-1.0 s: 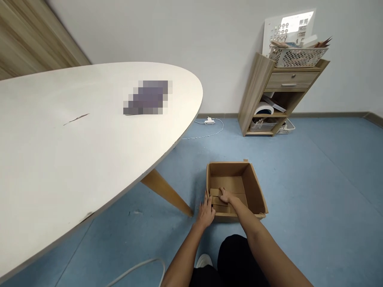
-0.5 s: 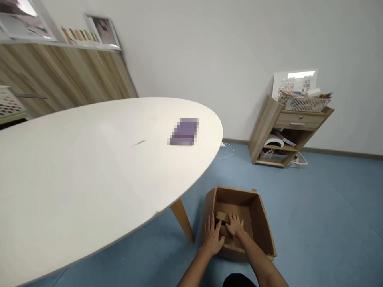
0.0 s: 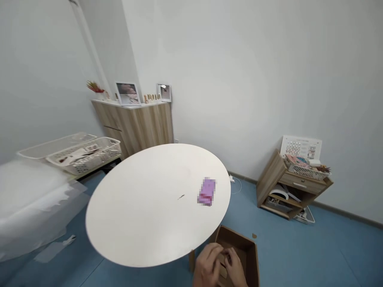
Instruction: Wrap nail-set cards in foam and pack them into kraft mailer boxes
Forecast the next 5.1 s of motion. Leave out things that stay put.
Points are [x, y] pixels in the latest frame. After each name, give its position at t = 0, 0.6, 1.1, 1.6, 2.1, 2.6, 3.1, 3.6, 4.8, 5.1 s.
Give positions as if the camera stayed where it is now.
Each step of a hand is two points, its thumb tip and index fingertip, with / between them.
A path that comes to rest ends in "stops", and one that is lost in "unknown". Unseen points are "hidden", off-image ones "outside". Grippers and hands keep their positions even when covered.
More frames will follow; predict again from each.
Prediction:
clear hinged plastic case: hidden hidden hidden hidden hidden [31, 161] [1, 150] [44, 159] [152, 192] [153, 194]
left hand: [216, 255]/[225, 250] outside/[78, 271] outside outside [14, 172]/[20, 163] [10, 174]/[18, 164] outside/[6, 149] [37, 152]/[61, 154] [144, 180]/[151, 187] [139, 182]/[142, 186]
right hand: [225, 254]/[223, 256] [130, 253]/[129, 240] outside [31, 161]/[34, 162] [36, 161]/[41, 160] [25, 157]/[28, 160] outside [24, 156]/[44, 151] [163, 184]/[161, 191] [165, 193]/[166, 196]

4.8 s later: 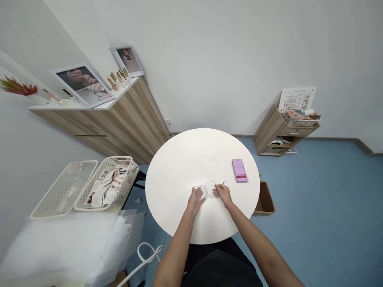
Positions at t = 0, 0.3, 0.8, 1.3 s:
left hand: [193, 186]/[200, 187] [190, 188]/[191, 189] [123, 208]/[125, 203] [97, 221]/[97, 213]
right hand: [215, 184]/[214, 188] [215, 187]/[214, 188] [162, 188]/[162, 184] [102, 202]/[102, 200]

